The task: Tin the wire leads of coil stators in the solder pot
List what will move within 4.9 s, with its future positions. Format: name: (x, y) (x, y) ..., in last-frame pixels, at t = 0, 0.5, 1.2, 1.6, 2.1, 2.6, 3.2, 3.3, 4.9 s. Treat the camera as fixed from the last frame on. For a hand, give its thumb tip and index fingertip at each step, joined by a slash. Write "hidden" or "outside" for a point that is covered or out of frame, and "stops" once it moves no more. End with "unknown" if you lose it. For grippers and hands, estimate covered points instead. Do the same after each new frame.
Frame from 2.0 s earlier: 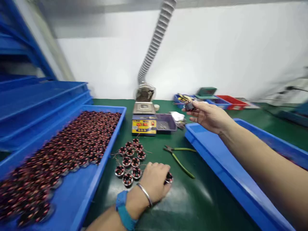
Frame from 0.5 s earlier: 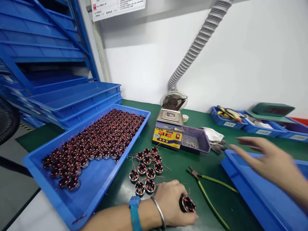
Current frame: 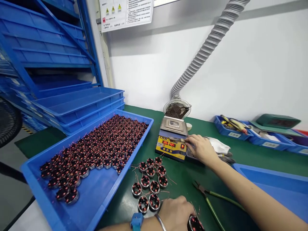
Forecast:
flat metal solder scraper: (179, 139) (191, 124) (184, 125) (185, 124) (184, 122) (185, 125) (183, 125) (183, 125) (189, 127)
left hand: outside/(193, 220) (193, 223)/(193, 217) (194, 225)/(191, 218) (195, 225)/(192, 218) unknown
right hand: (185, 142)/(184, 142) (191, 123)/(192, 123) (185, 125)/(186, 124) (185, 123)/(186, 123) (185, 122)/(187, 123) (186, 123)/(187, 126) (184, 125)/(185, 127) (183, 124)/(185, 127) (192, 124)/(194, 125)

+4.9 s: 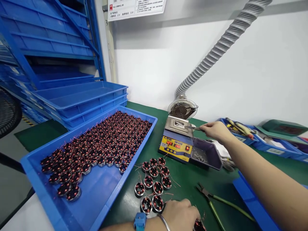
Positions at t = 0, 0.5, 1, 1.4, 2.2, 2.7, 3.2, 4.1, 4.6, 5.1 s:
copper-wound coil stator: (199, 226) (199, 224) (200, 226) (199, 226) (200, 230) (197, 229) (187, 209) (194, 228) stops
flat metal solder scraper: (194, 128) (189, 125) (194, 126) (190, 128) (198, 128) (217, 152) (179, 141) (174, 160) (174, 172) (181, 138)
left hand: outside/(194, 224) outside/(195, 223) outside/(194, 224) outside/(194, 224) outside/(194, 226) outside/(193, 223) (194, 223)/(185, 206) outside/(195, 220) outside/(194, 227) outside/(195, 227)
right hand: (198, 126)/(199, 127) (189, 119)/(189, 120) (196, 122)/(196, 123) (193, 124)/(193, 126) (202, 127)/(202, 128) (219, 157)/(216, 160) (186, 145)/(184, 141) (177, 169)/(176, 163) (180, 174)/(182, 179) (188, 141)/(186, 141)

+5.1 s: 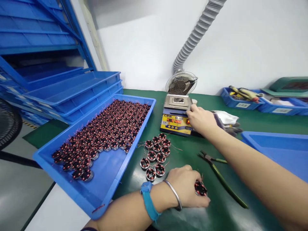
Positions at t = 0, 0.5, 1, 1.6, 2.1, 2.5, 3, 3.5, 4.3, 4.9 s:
copper-wound coil stator: (200, 188) (200, 187) (196, 186) (196, 192) (200, 194) (200, 198) stops
left hand: (209, 199)/(201, 187) (209, 196)/(204, 178) (205, 198)/(197, 183) (200, 178)/(198, 176) (204, 182)/(200, 179) (206, 186)/(203, 185) (216, 191)/(204, 182) (217, 192)/(204, 182) (206, 184)/(204, 180) (207, 182)/(205, 183)
right hand: (190, 114)/(187, 115) (201, 181)/(201, 188) (219, 166)/(216, 173) (197, 182)/(194, 166) (208, 184)/(196, 169) (206, 186)/(199, 177) (205, 176)/(204, 179) (206, 178)/(204, 181) (214, 181)/(207, 176) (207, 177)/(205, 179)

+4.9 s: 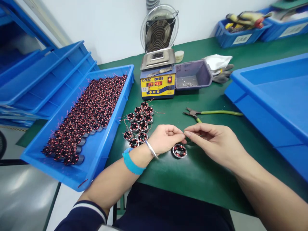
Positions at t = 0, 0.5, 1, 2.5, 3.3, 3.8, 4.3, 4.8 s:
copper-wound coil stator: (180, 151) (179, 152) (179, 151) (176, 160) (176, 164) stops
left hand: (186, 136)/(184, 137) (184, 136)/(182, 136) (184, 136)/(183, 136) (185, 148)/(185, 148) (187, 154)/(186, 154) (188, 156)/(187, 156) stops
right hand: (183, 131)/(184, 134) (190, 130)/(186, 129) (191, 132)/(188, 134) (190, 145)/(188, 149) (194, 155)/(193, 156) (191, 152)/(191, 161) (194, 156)/(191, 158) (196, 157)/(191, 157)

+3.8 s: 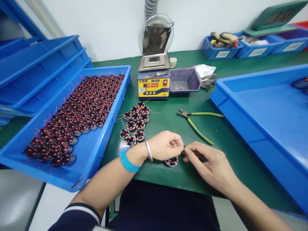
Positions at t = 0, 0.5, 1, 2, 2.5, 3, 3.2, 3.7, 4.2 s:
copper-wound coil stator: (171, 160) (171, 162) (171, 161) (177, 152) (178, 142) (167, 43) (159, 29) (156, 42) (156, 36)
left hand: (182, 151)/(181, 151) (182, 152)/(181, 152) (182, 152)/(181, 152) (184, 127)/(176, 131) (164, 104)/(157, 118) (185, 139)/(175, 131) (177, 135)/(165, 124) (175, 137)/(166, 119) (173, 133)/(164, 119)
right hand: (185, 148)/(184, 156) (188, 151)/(184, 153) (189, 152)/(184, 153) (173, 154)/(177, 148) (171, 147)/(172, 141) (159, 32)/(166, 48) (150, 30)/(158, 43) (150, 44)/(156, 46) (148, 41)/(154, 44)

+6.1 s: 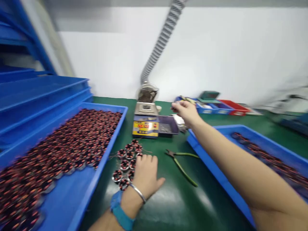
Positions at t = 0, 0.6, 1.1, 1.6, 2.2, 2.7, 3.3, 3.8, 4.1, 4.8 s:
copper-wound coil stator: (146, 163) (155, 173) (156, 173) (162, 176) (165, 186) (165, 188) stops
left hand: (165, 178)/(156, 165) (163, 181)/(160, 160) (159, 173)/(158, 163) (166, 180)/(159, 173) (168, 179)/(162, 172) (168, 179)/(165, 174) (167, 175)/(166, 174) (167, 178)/(167, 175) (173, 180)/(169, 176) (168, 176)/(167, 172)
right hand: (171, 103)/(172, 105) (242, 139)/(251, 138) (214, 126)/(211, 121) (159, 164)/(156, 163) (171, 179)/(171, 180) (167, 171)/(163, 156) (170, 174)/(162, 167) (170, 177)/(167, 177) (171, 172)/(168, 174) (170, 171)/(170, 171)

